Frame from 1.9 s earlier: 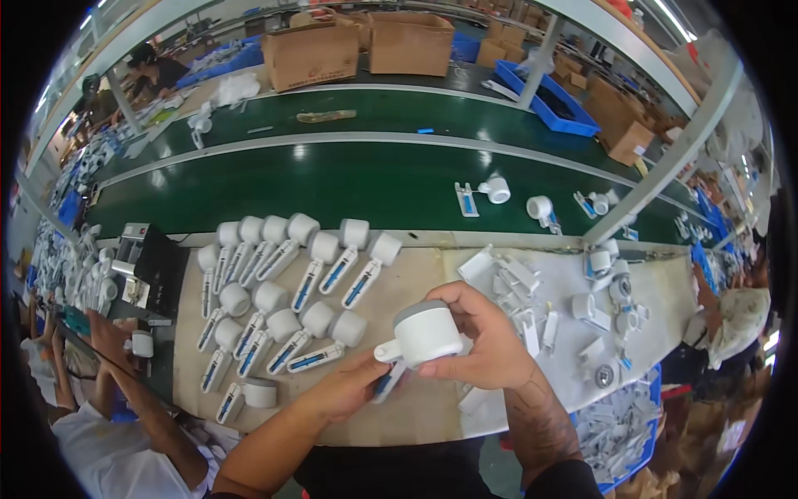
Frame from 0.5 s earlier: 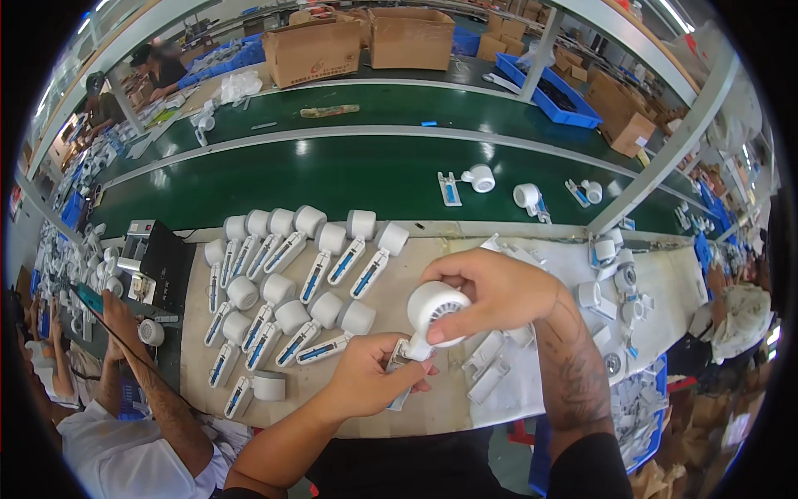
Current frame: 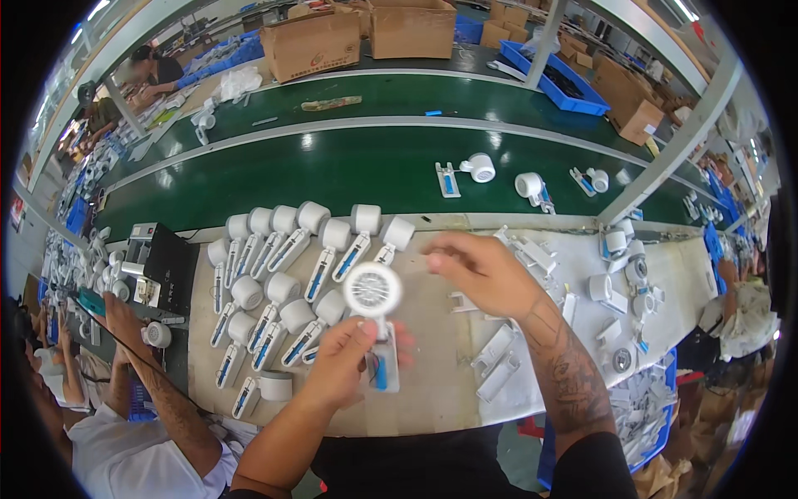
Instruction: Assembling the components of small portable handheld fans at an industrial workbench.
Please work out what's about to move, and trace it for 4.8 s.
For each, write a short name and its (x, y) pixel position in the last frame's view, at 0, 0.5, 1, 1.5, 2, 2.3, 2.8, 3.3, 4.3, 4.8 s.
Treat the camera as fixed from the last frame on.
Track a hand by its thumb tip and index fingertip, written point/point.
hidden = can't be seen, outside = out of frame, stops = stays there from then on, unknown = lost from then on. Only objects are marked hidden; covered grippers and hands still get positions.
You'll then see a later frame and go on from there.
white handheld fan with blue battery: (377, 318) (338, 309) (354, 325) (359, 329) (355, 312) (343, 319) (224, 288) (386, 368) (307, 383) (307, 383)
white handheld fan with blue battery: (465, 172) (465, 172) (465, 172) (465, 172) (465, 172) (465, 172) (465, 172) (406, 167) (389, 327) (343, 383)
white plastic handle cover: hidden (465, 329) (422, 362) (413, 362) (403, 331) (395, 331) (262, 317) hidden hidden hidden
left hand: (370, 324)/(398, 328) (358, 326)/(357, 296) (386, 345)/(379, 302) (386, 347)/(374, 305) (356, 321)/(368, 296) (374, 331)/(354, 297) (243, 300)/(241, 301) (383, 397)/(366, 386) (423, 328)/(436, 321) (416, 343)/(423, 333)
right hand: (431, 285)/(431, 262) (451, 334)/(455, 316) (400, 341)/(402, 322) (403, 345)/(399, 325) (402, 352)/(414, 300) (398, 344)/(412, 296) (410, 301)/(410, 314) (428, 185)/(432, 153) (450, 313)/(448, 250) (448, 326)/(423, 263)

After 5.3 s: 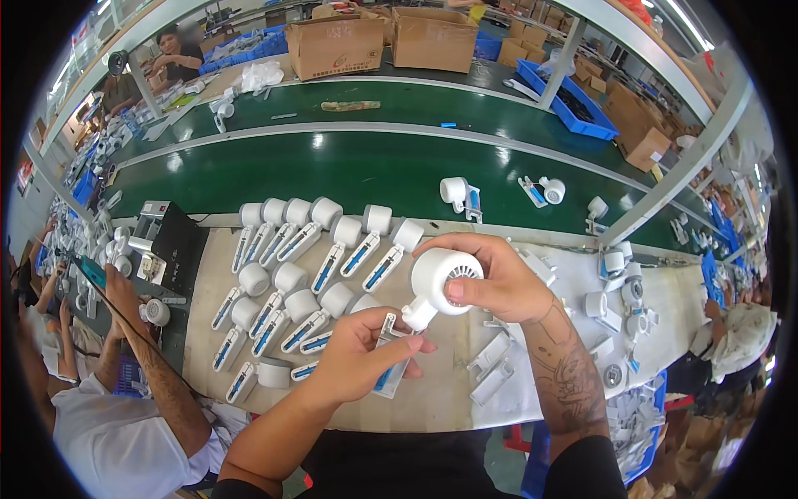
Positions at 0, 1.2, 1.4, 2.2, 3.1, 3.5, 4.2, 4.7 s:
white handheld fan with blue battery: (426, 306) (409, 320) (377, 307) (326, 303) (347, 297) (363, 290) (417, 297) (417, 312)
white handheld fan with blue battery: (460, 196) (460, 196) (460, 196) (460, 196) (460, 196) (460, 196) (460, 196) (362, 174)
white plastic handle cover: (493, 250) (493, 250) (491, 252) (486, 257) (388, 319) (398, 316) (407, 316) (396, 315)
left hand: (418, 337)/(422, 328) (408, 337)/(415, 338) (372, 314)/(398, 319) (339, 324)/(342, 307) (359, 309)/(372, 295) (379, 304)/(385, 297) (316, 327)/(316, 331) (318, 352)/(318, 353)
right hand: (443, 294)/(419, 258) (400, 313)/(392, 290) (429, 259)/(421, 247) (473, 251)/(494, 251) (423, 337)/(421, 318) (407, 333)/(411, 332) (413, 319)/(442, 345) (363, 176)/(380, 159)

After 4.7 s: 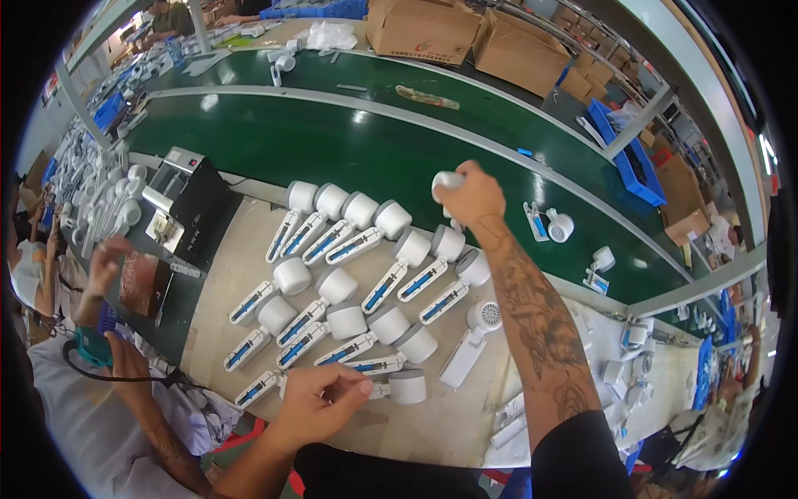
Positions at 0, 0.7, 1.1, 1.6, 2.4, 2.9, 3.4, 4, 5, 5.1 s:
white handheld fan with blue battery: (450, 192) (613, 394) (639, 456) (648, 485) hidden hidden hidden (679, 465) (690, 467) (679, 465)
left hand: (368, 386)/(365, 384) (473, 348)/(486, 324) (477, 347)/(496, 350) (500, 379)/(502, 370) (481, 398)/(484, 378) (470, 398)/(481, 376) (475, 389)/(483, 387) (463, 380)/(472, 389) (441, 372)/(480, 375) (439, 372)/(479, 375)
right hand: (442, 189)/(461, 174) (567, 306)/(557, 261) (549, 336)/(553, 269) (574, 358)/(568, 284) (515, 363)/(501, 303) (512, 353)/(495, 300) (495, 369)/(486, 315) (477, 356)/(466, 319) (517, 364)/(533, 314) (525, 372)/(545, 317)

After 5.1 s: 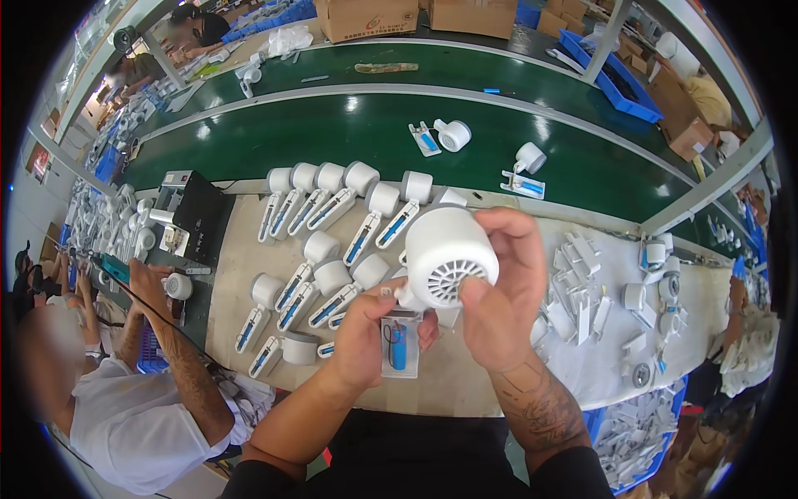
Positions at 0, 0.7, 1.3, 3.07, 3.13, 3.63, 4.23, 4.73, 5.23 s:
white handheld fan with blue battery: (429, 289) (417, 263) (417, 288) (479, 350) (487, 345) (627, 306) hidden hidden hidden
white handheld fan with blue battery: (441, 137) (441, 137) (441, 137) (441, 137) (441, 137) (441, 137) (441, 137) (361, 116) (416, 107)
white handheld fan with blue battery: (527, 170) (527, 170) (527, 170) (527, 170) (527, 170) (527, 170) (527, 170) (434, 129) (573, 172)
left hand: (386, 293)/(435, 296) (418, 299)/(435, 290) (425, 325)/(440, 310) (475, 378)/(474, 359) (482, 376)/(479, 358) (444, 305)/(439, 303) (309, 169)/(305, 175) (379, 139)/(366, 116) (423, 134)/(397, 86)
right hand: (457, 274)/(471, 213) (455, 233)/(448, 201) (440, 259)/(431, 219) (476, 371)/(466, 353) (482, 366)/(475, 353) (647, 303)/(620, 311) (690, 252)/(689, 252) (431, 155)/(447, 133) (569, 193)/(585, 188)

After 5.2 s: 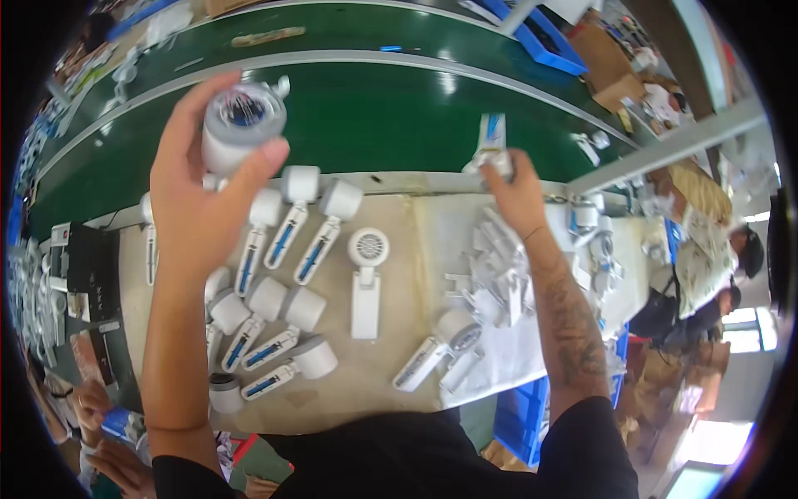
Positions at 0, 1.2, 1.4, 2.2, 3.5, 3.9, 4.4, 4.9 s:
white handheld fan with blue battery: (243, 128) (409, 402) (431, 408) (435, 346) (441, 417) stops
white handheld fan with blue battery: (493, 152) (485, 252) (485, 252) (460, 243) (432, 308) (432, 338) (422, 376) (310, 343)
white handheld fan with blue battery: (440, 346) (644, 288) (660, 271) stops
left hand: (279, 144)/(240, 79) (361, 391)/(353, 343) (387, 403)/(389, 363) (408, 383)/(438, 356) (383, 317)/(391, 287) (401, 363)/(414, 342) (425, 393)/(427, 371) (322, 352)/(334, 327)
right hand: (484, 165)/(502, 155) (654, 279)/(639, 274) (660, 278)/(648, 281) (443, 263)/(446, 236) (464, 304)/(449, 255) (465, 332)/(472, 234) (438, 363)/(407, 298) (490, 247)/(492, 221)

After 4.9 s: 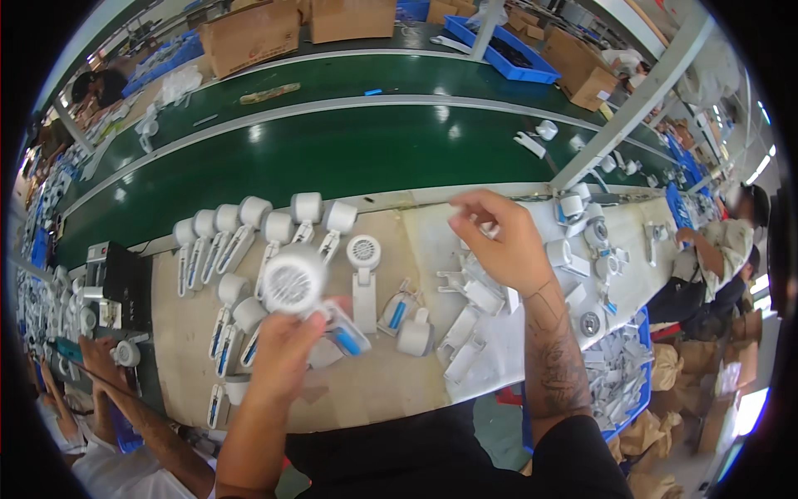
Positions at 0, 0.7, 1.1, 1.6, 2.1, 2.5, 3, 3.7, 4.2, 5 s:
white handheld fan with blue battery: (408, 324) (408, 324) (408, 324) (408, 324) (408, 324) (408, 324) (416, 315) (431, 316) (426, 308) (420, 312)
white handheld fan with blue battery: (309, 298) (334, 274) (336, 278) (336, 304) (282, 298) (282, 286) (159, 288) (175, 319) stops
white plastic handle cover: hidden (523, 279) (370, 297) (368, 334) (316, 329) (311, 316) (239, 331) (180, 340) stops
left hand: (321, 314)/(334, 300) (306, 281)/(345, 269) (316, 288)/(353, 269) (350, 328)/(355, 305) (277, 326)/(297, 293) (271, 309)/(295, 285) (178, 315)/(170, 307) (303, 285)/(306, 271) (370, 303)/(402, 305) (413, 333)/(417, 325)
right hand: (457, 224)/(457, 205) (513, 299)/(529, 275) (388, 323)/(381, 291) (372, 358)/(371, 348) (332, 355)/(359, 342) (330, 344)/(357, 336) (410, 341)/(428, 325) (431, 359)/(443, 288) (460, 317)/(481, 244) (466, 280)/(455, 234)

